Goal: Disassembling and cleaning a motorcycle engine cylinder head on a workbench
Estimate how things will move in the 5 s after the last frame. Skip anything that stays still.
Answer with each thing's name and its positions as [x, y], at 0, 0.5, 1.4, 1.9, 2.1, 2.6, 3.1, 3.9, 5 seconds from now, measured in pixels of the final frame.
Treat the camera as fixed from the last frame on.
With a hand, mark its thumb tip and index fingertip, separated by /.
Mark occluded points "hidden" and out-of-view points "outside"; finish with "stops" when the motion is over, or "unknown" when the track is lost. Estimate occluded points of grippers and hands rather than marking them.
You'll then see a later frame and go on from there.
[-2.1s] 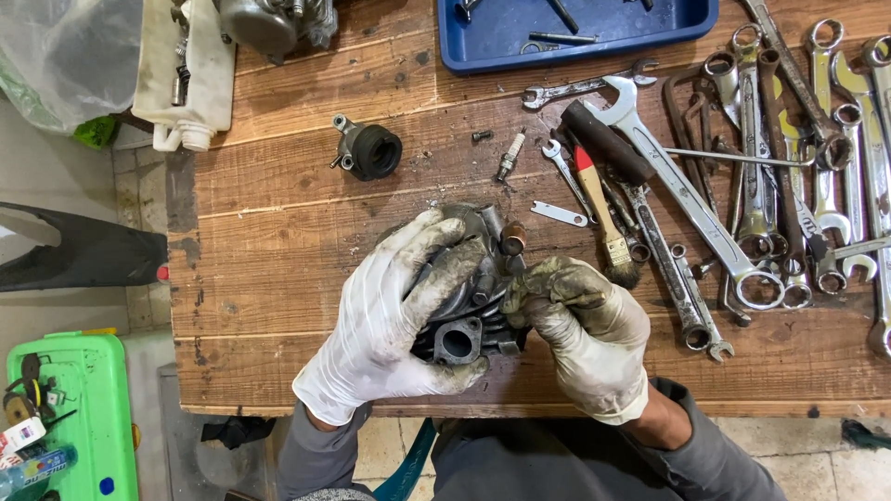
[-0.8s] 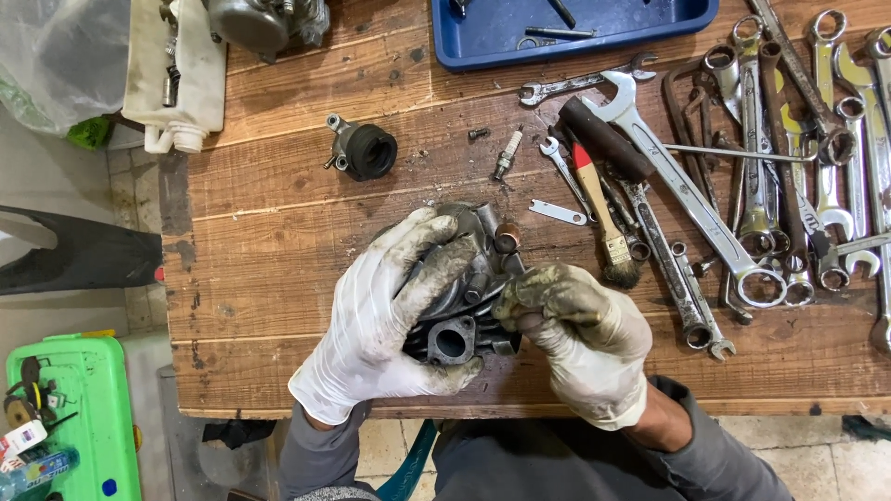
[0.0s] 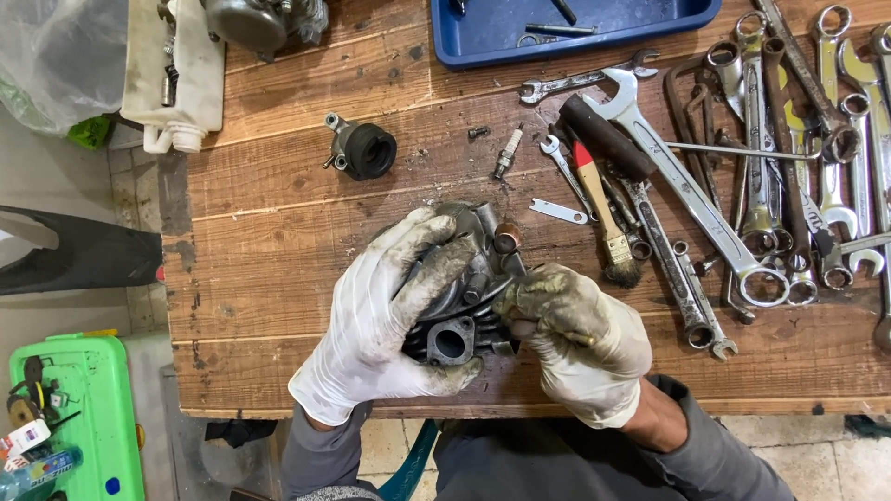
right hand: [524, 320]/[536, 312] [527, 315]/[534, 301] [529, 298]/[525, 292] [530, 304]/[547, 300] [526, 300]/[528, 300] [523, 304]/[523, 299] [531, 309]/[547, 291] [540, 322]/[554, 280] [527, 303]/[537, 297]

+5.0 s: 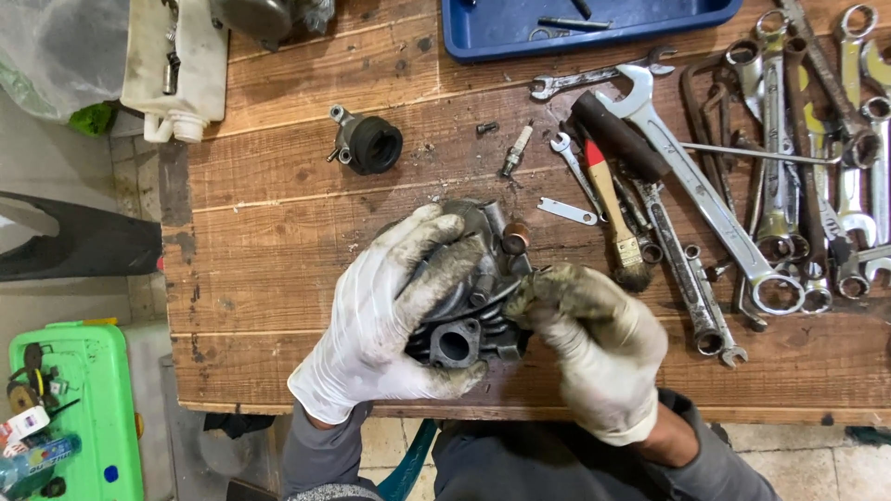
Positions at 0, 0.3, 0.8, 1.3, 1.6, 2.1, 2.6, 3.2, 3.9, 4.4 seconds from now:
left hand: [489, 349]/[467, 255] [491, 357]/[470, 258] [490, 354]/[470, 257] [491, 359]/[472, 260] [493, 354]/[472, 257] [496, 355]/[476, 260] [495, 354]/[477, 260] [499, 361]/[477, 264] [496, 356]/[476, 263] [500, 365]/[480, 270]
right hand: [535, 306]/[546, 300] [537, 318]/[541, 311] [535, 316]/[541, 316] [536, 326]/[543, 320] [542, 321]/[549, 300] [537, 323]/[543, 310] [552, 308]/[569, 314] [539, 312]/[541, 301] [549, 309]/[551, 303] [539, 312]/[549, 306]

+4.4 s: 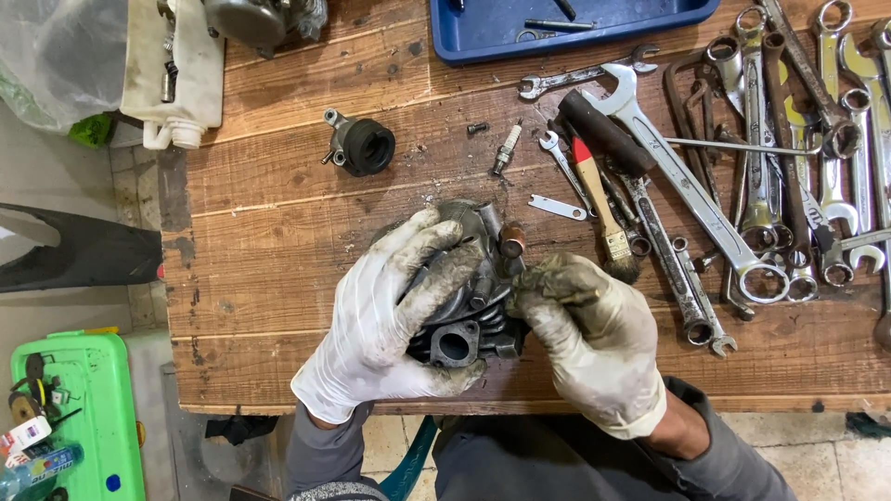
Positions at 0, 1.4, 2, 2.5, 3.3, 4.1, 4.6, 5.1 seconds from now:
right hand: [526, 302]/[537, 296] [537, 310]/[543, 284] [551, 305]/[554, 285] [537, 309]/[539, 291] [531, 325]/[540, 312] [536, 314]/[539, 308] [542, 324]/[558, 318] [566, 314]/[549, 294]

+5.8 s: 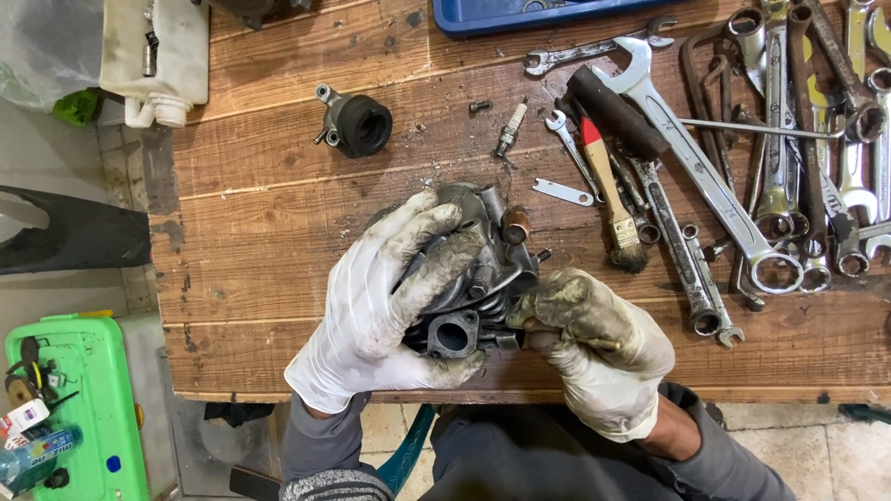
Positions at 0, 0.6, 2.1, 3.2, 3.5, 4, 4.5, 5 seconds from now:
right hand: [537, 342]/[543, 327] [535, 339]/[532, 323] [532, 330]/[540, 306] [533, 328]/[530, 316] [535, 337]/[541, 320] [535, 330]/[543, 325] [543, 298]/[546, 288] [536, 316]/[545, 320]

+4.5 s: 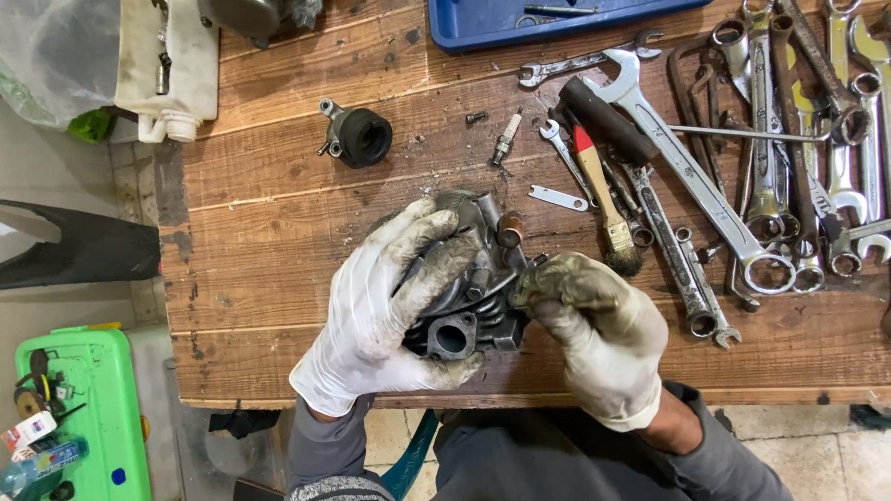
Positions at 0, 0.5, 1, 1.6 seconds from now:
grey finned motorcycle cylinder head: [462, 278] [469, 283] [482, 300] [486, 318]
left hand: [487, 343]/[464, 247] [492, 350]/[470, 258] [503, 365]/[499, 286] [500, 377]/[492, 273]
right hand: [539, 299]/[542, 289] [531, 315]/[540, 320] [545, 322]/[547, 311] [540, 338]/[542, 314]

